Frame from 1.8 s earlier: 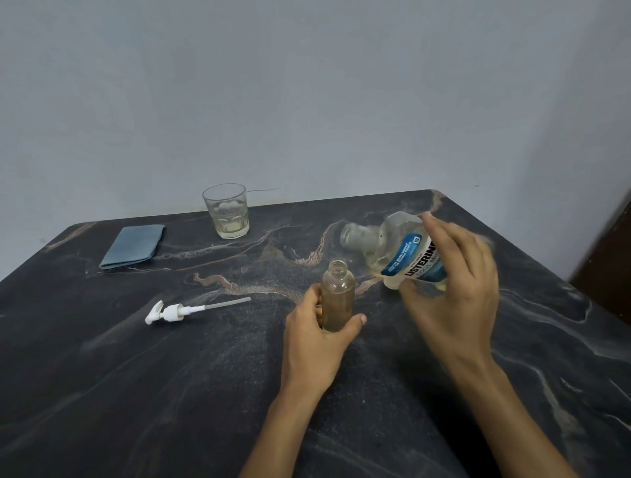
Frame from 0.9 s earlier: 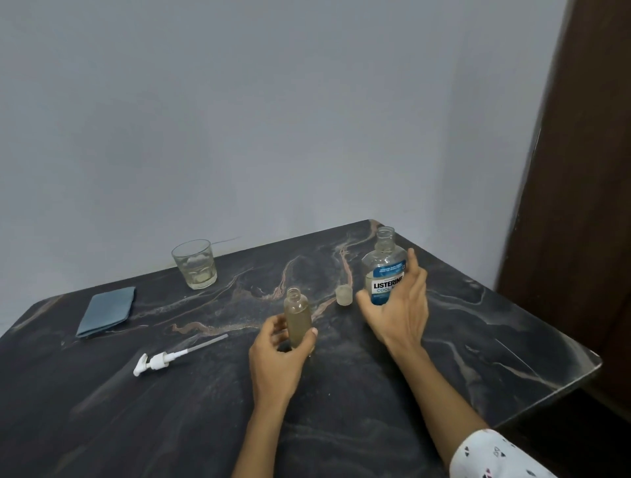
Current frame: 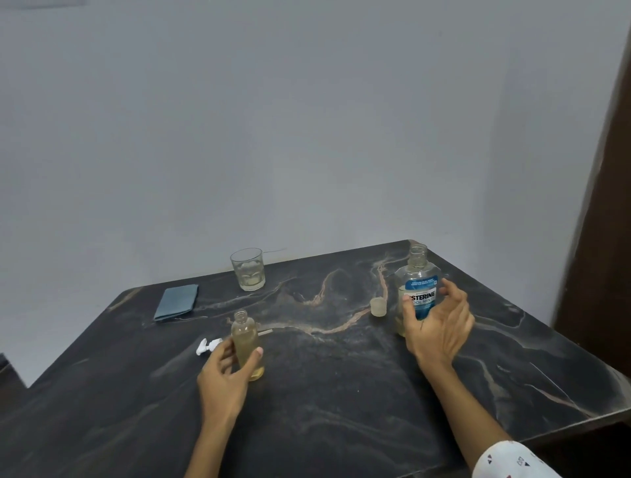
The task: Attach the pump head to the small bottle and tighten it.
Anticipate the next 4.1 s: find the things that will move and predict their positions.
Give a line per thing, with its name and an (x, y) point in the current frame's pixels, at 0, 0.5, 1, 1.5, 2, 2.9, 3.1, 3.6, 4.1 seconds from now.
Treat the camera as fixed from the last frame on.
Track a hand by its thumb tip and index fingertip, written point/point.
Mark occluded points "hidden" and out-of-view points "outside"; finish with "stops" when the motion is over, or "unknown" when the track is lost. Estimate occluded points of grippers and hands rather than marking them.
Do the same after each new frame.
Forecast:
Listerine mouthwash bottle: (418, 294) (406, 303) stops
white pump head: (211, 346) (211, 346) (211, 346) (218, 346) (234, 270) (220, 271) (226, 299) (229, 315) (224, 312)
left hand: (261, 352)/(245, 338) (240, 371)/(189, 348) (191, 378)/(179, 349) (193, 373)/(167, 363) (193, 376)/(179, 370) (251, 341)/(229, 324) (256, 338)/(238, 326) stops
right hand: (407, 293)/(444, 281) (409, 300)/(436, 289) (268, 325)/(263, 324) (234, 340)/(226, 340) (238, 291)/(236, 282) (223, 299)/(205, 270) (229, 314)/(211, 303) (232, 318)/(217, 316) (223, 328)/(225, 320)

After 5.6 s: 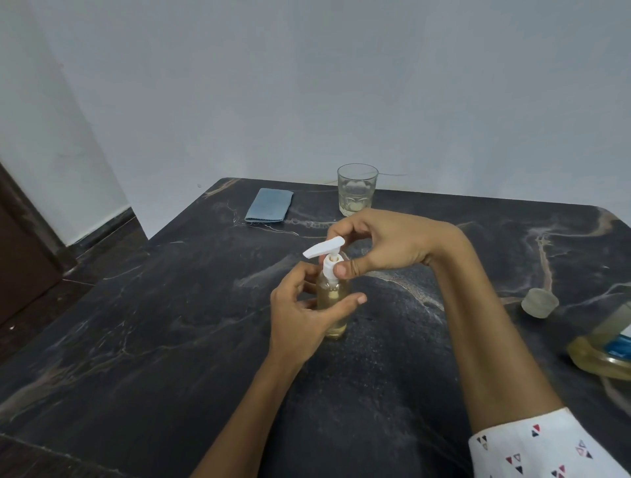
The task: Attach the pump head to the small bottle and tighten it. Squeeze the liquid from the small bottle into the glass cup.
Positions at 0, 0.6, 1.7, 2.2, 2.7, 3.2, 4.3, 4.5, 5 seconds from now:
small clear bottle: (333, 302) (333, 301) (420, 257) (417, 256) (414, 256) (414, 259) (392, 281) (384, 299) (358, 352)
white pump head: (330, 258) (332, 256) (432, 217) (428, 218) (426, 219) (426, 221) (394, 229) (381, 238) (323, 289)
glass cup: (357, 188) (357, 188) (357, 188) (357, 188) (355, 189) (325, 212) (262, 338) (269, 334) (267, 333)
left hand: (363, 295)/(337, 268) (354, 300)/(333, 277) (332, 265)/(318, 256) (361, 211)/(320, 178) (377, 188)/(338, 179) (349, 220)/(313, 186) (299, 363)/(253, 305) (306, 358)/(260, 301) (306, 356)/(253, 295)
right hand: (327, 274)/(325, 267) (322, 282)/(318, 261) (415, 244)/(425, 218) (414, 254)/(427, 217) (413, 253)/(429, 217) (408, 254)/(425, 219) (376, 276)/(418, 216) (356, 291)/(400, 218) (322, 329)/(308, 255)

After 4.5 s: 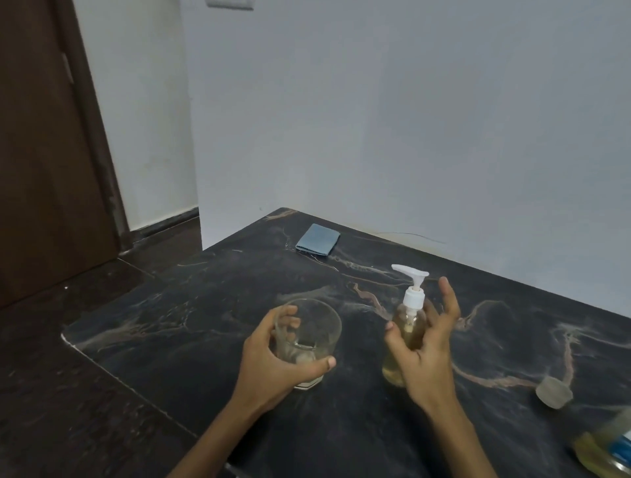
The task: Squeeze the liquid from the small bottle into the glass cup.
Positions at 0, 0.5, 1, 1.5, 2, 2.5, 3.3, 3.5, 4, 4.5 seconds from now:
small clear bottle: (405, 343) (371, 381) (379, 342) (376, 351) (376, 352) (376, 352) (373, 353) (374, 362) (389, 362) (378, 349)
white pump head: (414, 289) (358, 316) (345, 292) (338, 308) (338, 306) (338, 304) (336, 305) (342, 311) (343, 310) (342, 316)
right hand: (383, 328)/(434, 277) (349, 350)/(354, 286) (340, 323)/(329, 275) (339, 335)/(318, 284) (338, 335)/(317, 282) (340, 334)/(318, 277) (336, 331)/(318, 283) (339, 332)/(323, 293) (342, 341)/(343, 304) (336, 332)/(334, 316)

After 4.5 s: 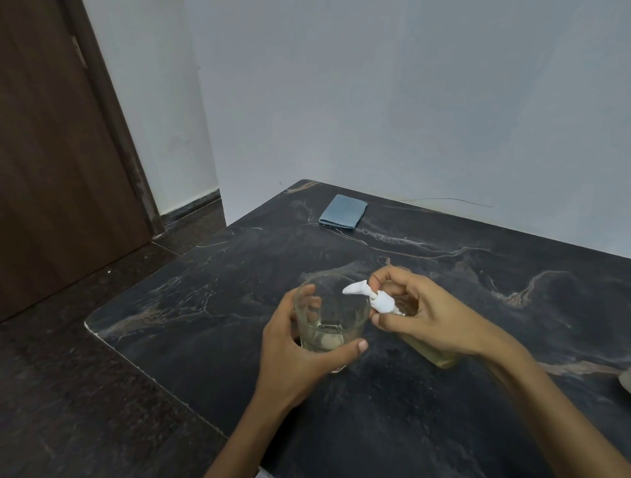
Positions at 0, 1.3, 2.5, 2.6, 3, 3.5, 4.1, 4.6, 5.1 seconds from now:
small clear bottle: (421, 335) (409, 329) (410, 322) (410, 322) (412, 320) (413, 322) (407, 322) (405, 323) (401, 320)
white pump head: (376, 298) (367, 287) (372, 284) (372, 281) (375, 277) (376, 284) (371, 284) (372, 289) (368, 289)
right hand: (370, 316)/(366, 298) (370, 318)/(344, 271) (368, 310)/(350, 273) (367, 308)/(347, 264) (371, 304)/(353, 261) (373, 307)/(356, 273) (372, 310)/(344, 271) (374, 311)/(349, 279) (367, 313)/(342, 275)

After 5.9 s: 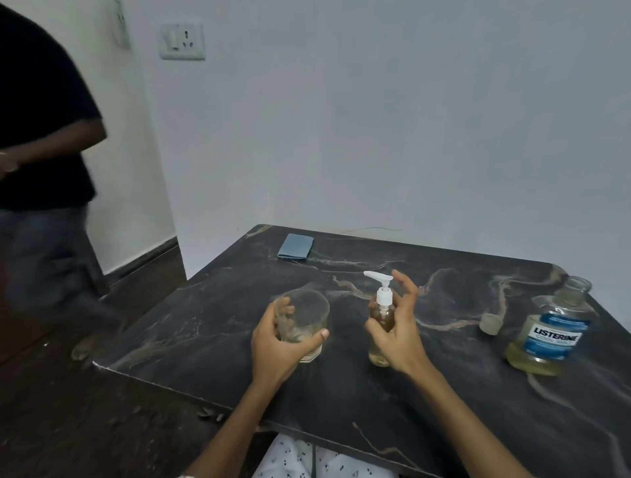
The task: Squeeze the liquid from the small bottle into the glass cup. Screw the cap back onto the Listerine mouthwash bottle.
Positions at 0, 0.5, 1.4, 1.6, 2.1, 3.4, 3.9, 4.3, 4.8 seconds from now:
small clear bottle: (381, 333) (388, 345) (387, 309) (400, 257) (391, 233) (385, 244) (391, 243) stops
white pump head: (384, 290) (392, 305) (392, 274) (411, 227) (400, 210) (388, 219) (394, 217) stops
glass cup: (303, 322) (302, 323) (325, 295) (332, 253) (343, 232) (346, 235) (351, 238) stops
left hand: (327, 335)/(294, 301) (326, 334)/(292, 302) (348, 313)/(317, 272) (353, 252)/(324, 239) (360, 231)/(333, 219) (365, 238)/(318, 222) (419, 261)/(406, 245) (479, 320)/(464, 306) (492, 333)/(480, 312)
right hand: (371, 320)/(389, 271) (380, 331)/(398, 285) (377, 300)/(386, 273) (389, 245)/(408, 234) (389, 224)/(397, 216) (383, 242)/(403, 220) (416, 276)/(443, 239) (569, 354)/(557, 317) (523, 347)/(602, 323)

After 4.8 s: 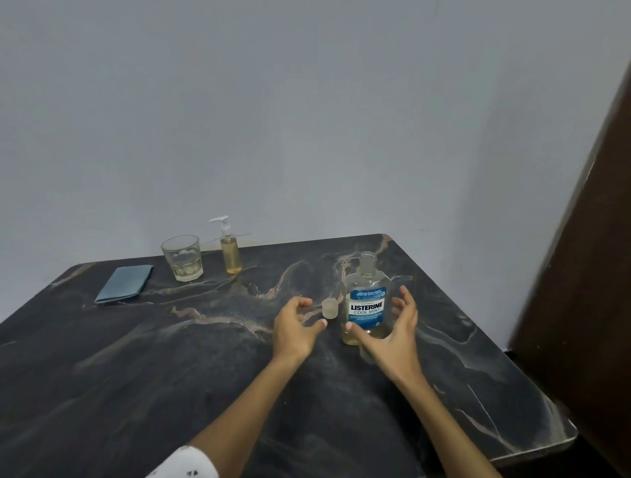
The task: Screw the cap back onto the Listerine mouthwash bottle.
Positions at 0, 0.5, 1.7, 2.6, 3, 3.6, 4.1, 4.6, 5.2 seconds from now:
translucent bottle cap: (329, 309) (329, 307) (343, 364) (367, 352) (386, 344) (401, 247) (368, 253) (368, 262) (365, 261)
left hand: (326, 321)/(313, 303) (340, 308)/(322, 285) (363, 385)/(327, 320) (364, 336)/(353, 304) (363, 330)/(357, 305) stops
right hand: (346, 327)/(399, 284) (337, 328)/(373, 288) (340, 365)/(375, 345) (355, 361)/(368, 332) (370, 349)/(394, 334) (396, 257)/(396, 232) (378, 250)/(352, 241) (372, 255)/(351, 244) (362, 253)/(348, 230)

